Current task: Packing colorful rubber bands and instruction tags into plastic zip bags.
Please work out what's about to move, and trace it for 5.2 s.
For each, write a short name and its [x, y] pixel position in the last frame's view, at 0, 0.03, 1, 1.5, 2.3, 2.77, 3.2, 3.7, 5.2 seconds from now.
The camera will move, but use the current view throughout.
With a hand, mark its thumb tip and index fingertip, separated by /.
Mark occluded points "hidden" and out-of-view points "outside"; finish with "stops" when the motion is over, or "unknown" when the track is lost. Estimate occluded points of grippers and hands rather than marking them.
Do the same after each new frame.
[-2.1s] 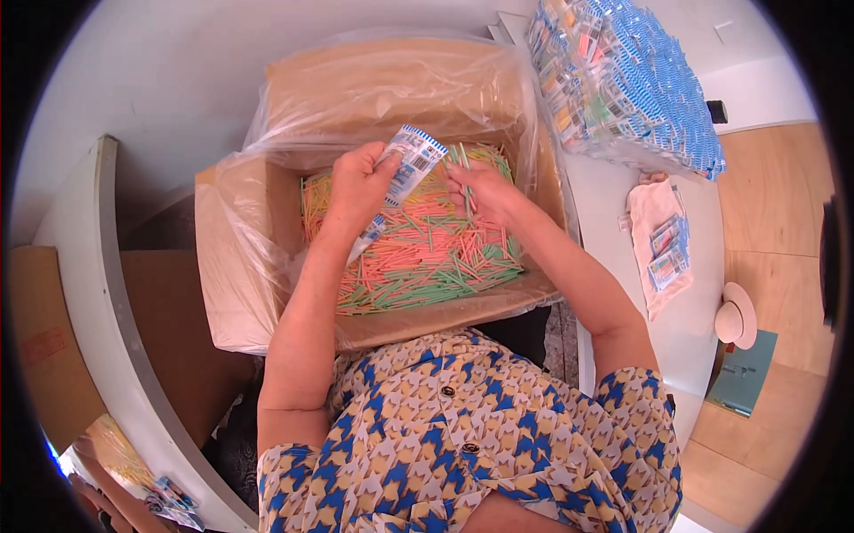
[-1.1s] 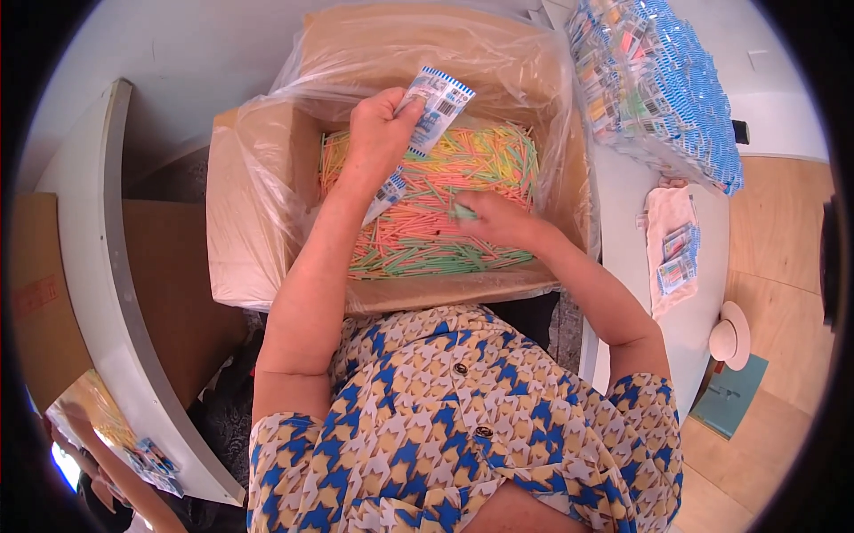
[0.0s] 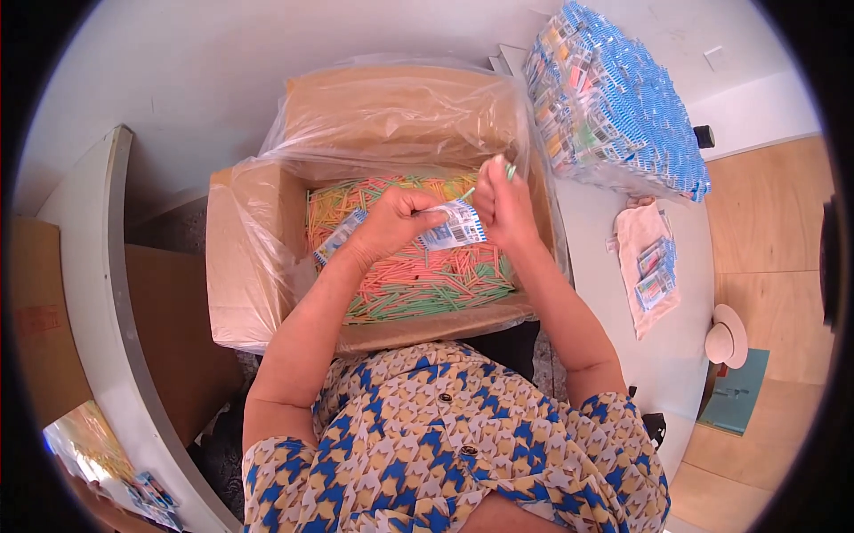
small blue-striped plastic bag: [452, 225] [453, 223] [459, 246] [464, 243] [455, 234] [456, 232] [454, 232] [455, 227] [647, 290]
bunch of green rubber bands: [488, 184] [485, 185] [485, 203] [480, 202] [498, 196] [492, 217] [491, 215] [483, 203] hidden
left hand: [443, 220]/[448, 220] [443, 219]/[448, 219] [455, 242]/[462, 240] [456, 241]/[464, 235] [449, 233]/[455, 227] [447, 240]/[458, 227] [449, 240]/[461, 227] [447, 233]/[457, 226] [324, 241]/[319, 220]
right hand: [497, 157]/[489, 184] [492, 165]/[485, 191] [491, 169]/[477, 199] [470, 182]/[457, 168] [488, 179]/[497, 186] [477, 192]/[488, 202] [479, 189]/[492, 200] [463, 198]/[477, 197] [665, 281]/[676, 271]

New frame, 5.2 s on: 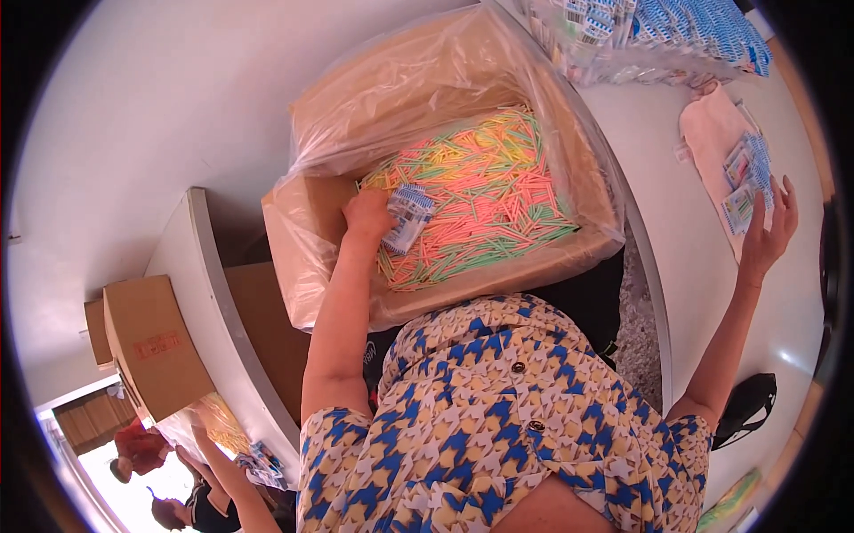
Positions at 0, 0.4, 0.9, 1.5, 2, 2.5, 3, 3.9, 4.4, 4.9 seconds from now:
small blue-striped plastic bag: [407, 216] [405, 215] [449, 162] [397, 128] [396, 131] [389, 137] [385, 134] [385, 134] [414, 141] [466, 164]
bunch of yellow rubber bands: hidden hidden hidden hidden [483, 174] [490, 157] [479, 141] [501, 138] [492, 134] [531, 131]
left hand: [392, 222]/[383, 205] [376, 198]/[378, 193] [437, 162]/[446, 154] [393, 134]/[397, 124] [395, 135]/[398, 124] [389, 141]/[391, 128] [385, 138]/[387, 127] [386, 139]/[388, 128] [402, 140]/[410, 130] [447, 161]/[459, 160]
right hand: [761, 192]/[770, 177] [623, 173]/[620, 151] [467, 165]/[473, 153] [490, 182]/[487, 176] [497, 172]/[495, 168] [479, 150]/[481, 161] [470, 151]/[481, 150] [479, 131]/[484, 139] [465, 116]/[479, 130] [507, 102]/[519, 128]

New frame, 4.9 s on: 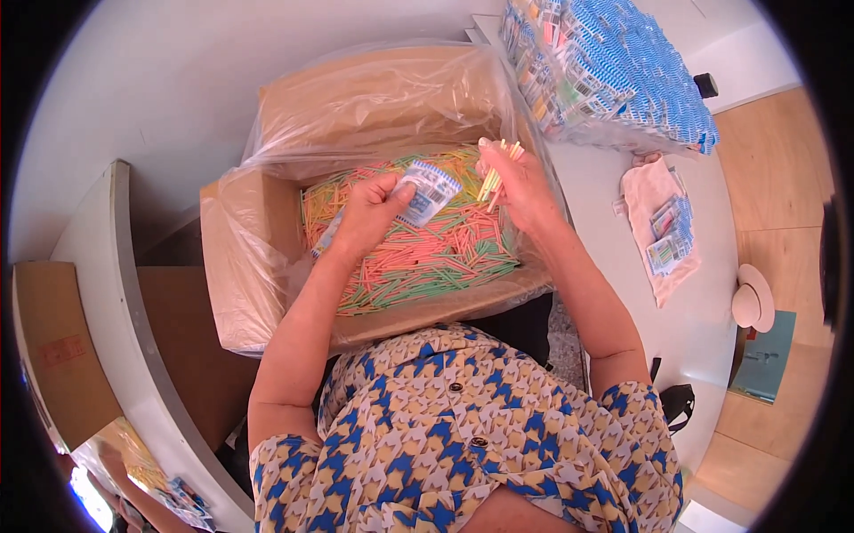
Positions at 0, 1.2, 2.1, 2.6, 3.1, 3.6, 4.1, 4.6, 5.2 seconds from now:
small blue-striped plastic bag: [424, 192] [435, 226] [448, 227] [472, 227] [463, 240] [459, 258] [465, 261] [479, 269] [444, 234]
bunch of yellow rubber bands: [499, 173] [482, 155] [446, 182] [484, 176] [458, 174] [438, 194] [449, 188] hidden hidden
left hand: [409, 185]/[420, 187] [424, 211]/[434, 210] [436, 228]/[442, 224] [462, 226]/[459, 217] [452, 242]/[447, 234] [448, 256]/[450, 247] [458, 259]/[460, 254] [455, 252]/[457, 247] [438, 237]/[443, 239]
right hand: [485, 143]/[488, 168] [456, 134]/[465, 155] [420, 182]/[437, 182] [451, 174]/[465, 187] [430, 173]/[445, 186] [428, 175]/[410, 186] [429, 192]/[408, 189] [439, 201]/[449, 195] [475, 243]/[481, 242]

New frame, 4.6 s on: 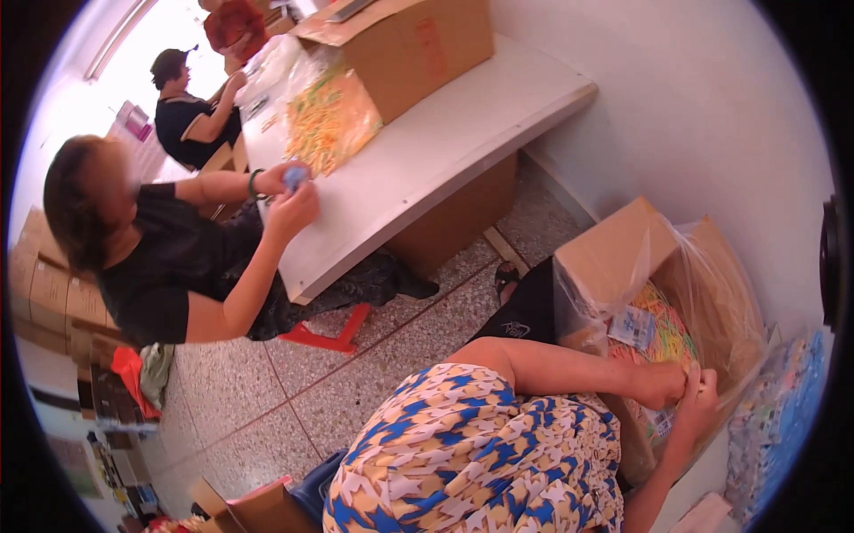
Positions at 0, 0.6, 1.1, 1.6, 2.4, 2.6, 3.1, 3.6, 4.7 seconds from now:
small blue-striped plastic bag: [659, 421] [676, 385] [690, 378] [687, 385] [703, 389] [698, 397] outside outside hidden
bunch of yellow rubber bands: hidden hidden [713, 407] [713, 386] hidden hidden hidden hidden hidden
left hand: [664, 399]/[669, 399] [675, 382]/[672, 386] [685, 375]/[690, 376] [678, 384]/[686, 385] [689, 374]/[694, 377] [683, 377]/[689, 378] [635, 316]/[654, 303] [695, 516]/[711, 509] outside
right hand: [693, 369]/[695, 373] [660, 411]/[658, 416] [724, 387]/[712, 396] [717, 368]/[714, 384] [698, 394]/[723, 383] [703, 416]/[718, 409] outside outside outside

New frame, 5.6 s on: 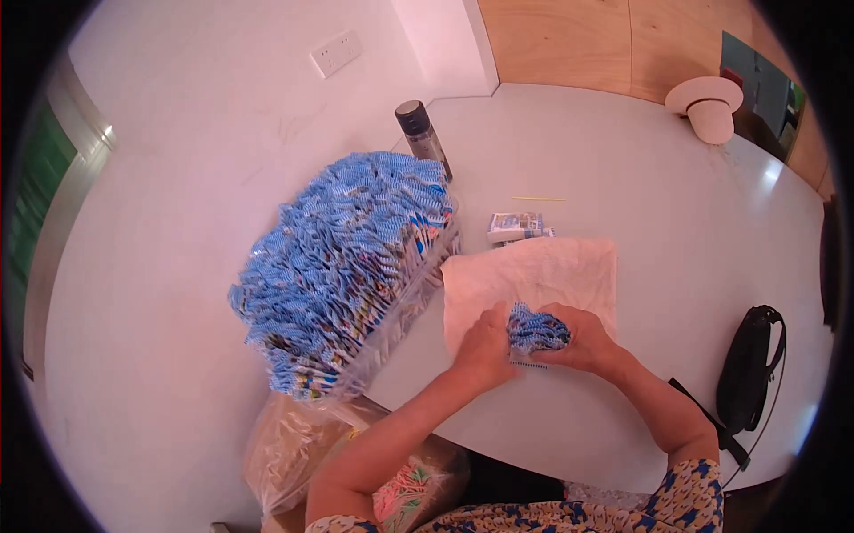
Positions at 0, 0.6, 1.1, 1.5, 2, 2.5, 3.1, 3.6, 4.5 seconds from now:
stack of filled blue-striped bags: [536, 333] [532, 325] [532, 328] [534, 325] [433, 136] [413, 166] [433, 185] [414, 200] hidden
left hand: [522, 356]/[506, 311] [441, 205]/[427, 196] [429, 215]/[411, 201] [428, 216]/[408, 202] [430, 220]/[415, 204] [430, 222]/[415, 205] [433, 176]/[428, 181] [361, 287]/[347, 254] [363, 506]/[346, 498]
right hand: [535, 356]/[535, 320] [534, 355]/[535, 321] [529, 361]/[537, 330] [533, 355]/[534, 327] [430, 165]/[446, 143] [425, 192]/[435, 172] [444, 210]/[451, 196] [489, 244]/[496, 238] [412, 469]/[414, 461]

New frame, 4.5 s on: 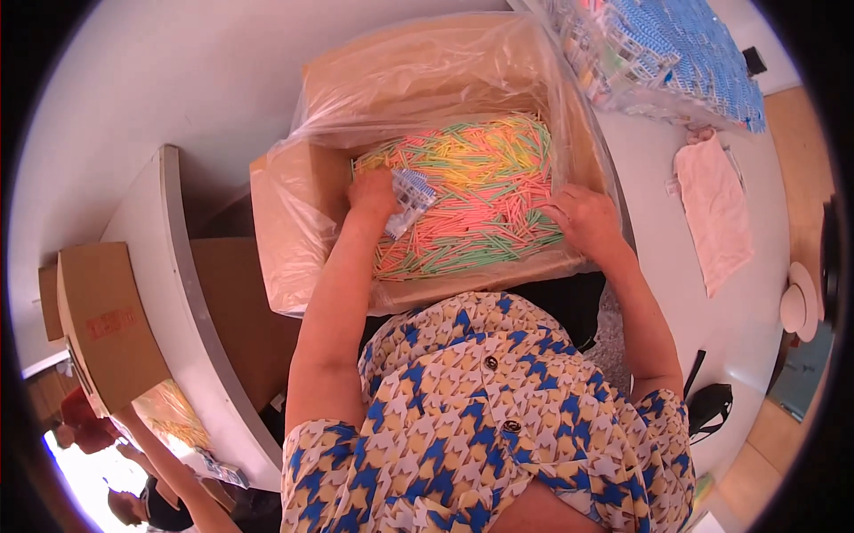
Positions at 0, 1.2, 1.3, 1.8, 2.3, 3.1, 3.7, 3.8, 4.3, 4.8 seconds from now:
small blue-striped plastic bag: [408, 197] [429, 127] stops
small bunch of yellow-green rubber bands: hidden hidden hidden hidden [519, 132] [530, 138] [506, 130] [507, 127] [512, 115] [545, 224]
left hand: [394, 204]/[382, 182] [422, 125]/[414, 139] [419, 124]/[411, 135] [421, 126]/[412, 134] [415, 123]/[407, 133] [420, 126]/[409, 135] [419, 130]/[408, 141] [419, 130]/[408, 141] [417, 127]/[412, 140] [419, 124]/[418, 136]
right hand: [548, 213]/[554, 208] [523, 151]/[532, 141] [517, 155]/[532, 141] [531, 154]/[533, 145] [525, 145]/[531, 140] [528, 154]/[536, 159] [492, 121]/[493, 132] [492, 121]/[493, 131] [492, 116]/[501, 134] [521, 220]/[535, 236]

